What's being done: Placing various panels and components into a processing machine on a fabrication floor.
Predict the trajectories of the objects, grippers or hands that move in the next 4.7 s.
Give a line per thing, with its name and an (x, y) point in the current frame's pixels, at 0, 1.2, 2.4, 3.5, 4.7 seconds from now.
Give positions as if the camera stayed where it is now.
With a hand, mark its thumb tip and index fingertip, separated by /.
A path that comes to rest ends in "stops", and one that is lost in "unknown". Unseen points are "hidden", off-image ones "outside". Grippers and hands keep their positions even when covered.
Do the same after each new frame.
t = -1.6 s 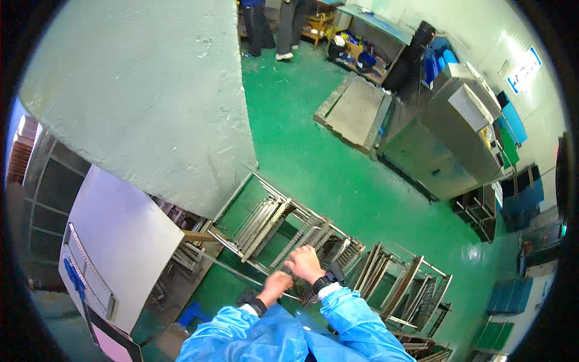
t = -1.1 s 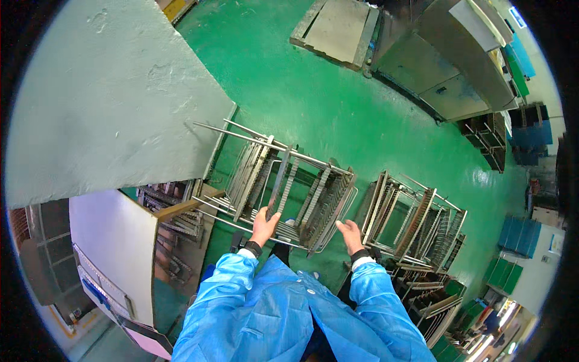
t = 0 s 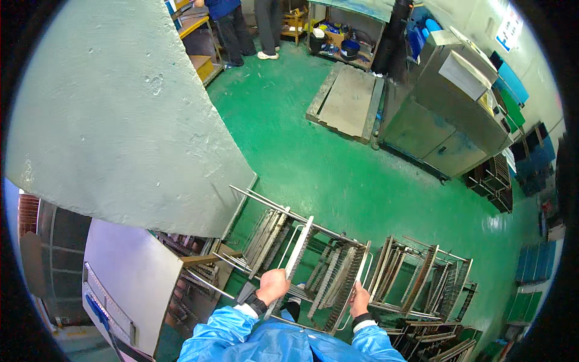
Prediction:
empty metal rack: (317, 270) (272, 210) stops
black copper-edged panel: (134, 353) (134, 353) outside outside outside
pink sheet in plastic sleeve: outside outside outside outside (144, 357)
left hand: (288, 281)/(282, 279) (267, 356)/(262, 351) outside outside outside
right hand: (358, 282)/(354, 290) (341, 322)/(346, 323) (161, 353)/(164, 353) outside (157, 361)/(158, 359)

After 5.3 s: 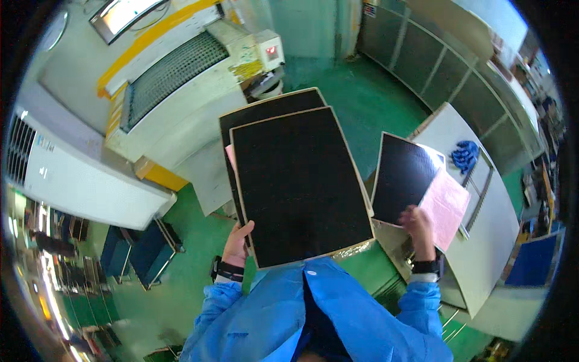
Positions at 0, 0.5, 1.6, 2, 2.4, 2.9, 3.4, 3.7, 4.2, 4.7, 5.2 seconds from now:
black copper-edged panel: (301, 186) (270, 165) (181, 79) (171, 68) (166, 64) (166, 64) (166, 64) (166, 64) (166, 64) (166, 64) hidden
black copper-edged panel: (270, 110) (227, 102) (137, 196) (134, 180) (139, 155) (156, 124) (168, 122) (177, 108) (181, 92) (175, 90) (177, 70)
bundle of pink sleeved sheets: (230, 157) (192, 155) (128, 191) (126, 166) (130, 141) (151, 107) (174, 69) (171, 56) (153, 62) (213, 53) (374, 61)
left hand: (249, 222)/(251, 218) (219, 209)/(224, 207) (142, 235)/(145, 233) (144, 208)/(146, 210) (144, 179)/(144, 179) (159, 145)/(161, 143) (170, 142)/(172, 139) (181, 124)/(184, 120) (200, 85)/(203, 86) (198, 78)/(208, 80) (285, 112)/(289, 116)
right hand: (416, 213)/(412, 213) (333, 205)/(329, 202) (175, 95)/(175, 96) (154, 82)/(155, 88) (156, 98)/(159, 100) (180, 110)/(187, 99) (216, 84)/(216, 82) (247, 79)/(248, 77) (285, 115)/(285, 116) (306, 146)/(310, 140) (412, 183)/(417, 180)

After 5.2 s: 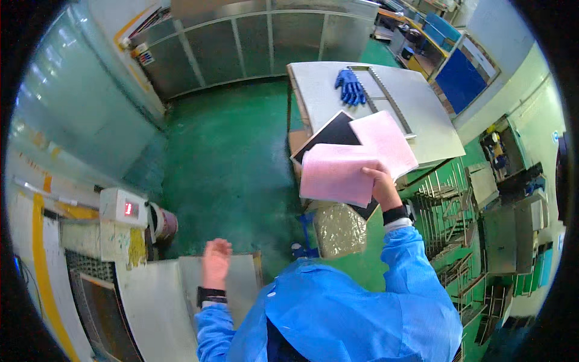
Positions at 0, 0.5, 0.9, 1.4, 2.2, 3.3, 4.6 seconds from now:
bundle of pink sleeved sheets: (339, 174) (399, 130) (389, 138) (355, 147) (321, 181) stops
black copper-edged panel: (333, 140) (333, 140) (338, 162) (236, 185) (145, 350) (132, 352) (116, 346)
left hand: (209, 245)/(217, 244) (329, 204)/(332, 205) (333, 194)/(333, 197) (233, 235)/(236, 236) (186, 347)/(190, 350) (165, 344)/(165, 339) (143, 333)/(147, 330)
right hand: (366, 170)/(364, 163) (409, 160)/(408, 153) (404, 164)/(406, 159) (387, 161)/(386, 160) (331, 153)/(331, 152) (306, 246)/(306, 243) (305, 260)/(308, 258)

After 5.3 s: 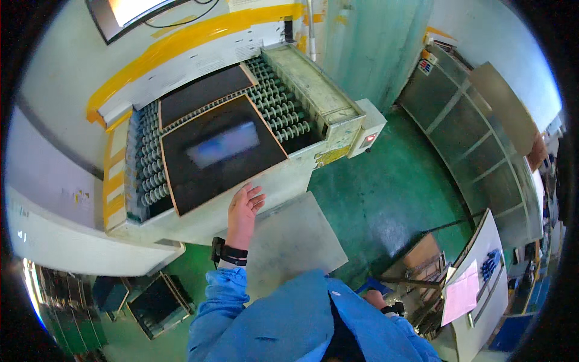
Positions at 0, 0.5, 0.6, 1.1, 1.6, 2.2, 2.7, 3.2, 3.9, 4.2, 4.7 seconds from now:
black copper-edged panel: (222, 154) (196, 200) stops
left hand: (242, 193)/(253, 189) (278, 293)/(284, 291) (277, 316)/(282, 313) outside/(267, 361) outside outside outside outside outside outside outside
right hand: (363, 301)/(365, 300) (370, 249)/(372, 246) (361, 238)/(363, 235) (308, 271)/(305, 268) (250, 333)/(251, 331) outside outside outside outside/(261, 358) (258, 360)/(264, 359) outside

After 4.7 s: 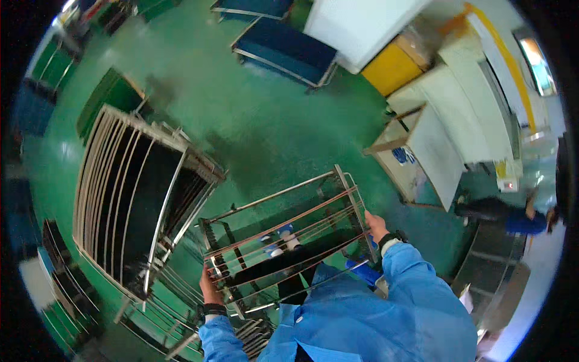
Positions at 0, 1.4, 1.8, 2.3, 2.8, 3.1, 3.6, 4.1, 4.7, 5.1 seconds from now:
metal rack of black panels: (286, 243) (453, 186) (469, 168) (476, 155) (471, 154) (486, 139) stops
large black copper-edged panel: hidden hidden hidden hidden hidden hidden (479, 150) (476, 153) (514, 131) (516, 110)
left hand: (202, 268)/(212, 268) (392, 119)/(383, 125) (425, 103)/(420, 107) (431, 104)/(428, 107) (435, 111)/(430, 113) (426, 114)/(420, 117) (401, 141)/(398, 147) (391, 153)/(390, 159) (391, 150)/(389, 156) (402, 146)/(400, 151)
right hand: (366, 212)/(367, 221) (456, 242)/(448, 246) (462, 235)/(455, 239) (476, 210)/(469, 214) (465, 209)/(462, 212) (494, 181)/(492, 180) (482, 161)/(483, 158) (470, 167)/(471, 167) (519, 153)/(517, 152) (514, 139)/(514, 143)

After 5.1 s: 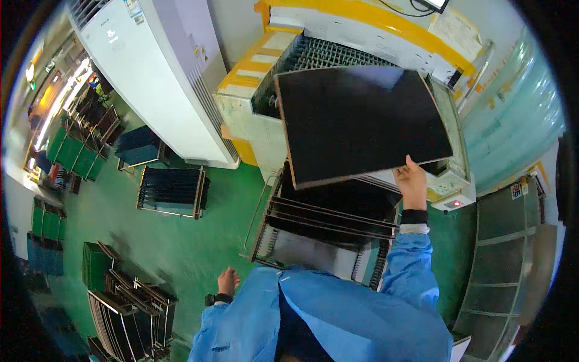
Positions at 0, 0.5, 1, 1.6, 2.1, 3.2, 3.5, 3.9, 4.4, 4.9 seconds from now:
large black copper-edged panel: (362, 122) (372, 84) (376, 78) stops
large black copper-edged panel: hidden hidden hidden (316, 225) (327, 230) (368, 129) (362, 119) (362, 111) stops
left hand: (229, 268)/(234, 271) (229, 289)/(234, 291) (235, 288)/(241, 291) (240, 285)/(245, 288) (240, 278)/(245, 282) (240, 281)/(243, 285) (239, 284)/(244, 288) (239, 287)/(243, 290) stops
right hand: (409, 156)/(410, 163) (388, 112)/(384, 112) (371, 123)/(369, 125) (322, 241)/(323, 233) (338, 236)/(344, 236) (380, 162)/(379, 164) (375, 153)/(368, 159) (345, 182)/(348, 178) (346, 183)/(346, 175) (339, 192)/(345, 189)

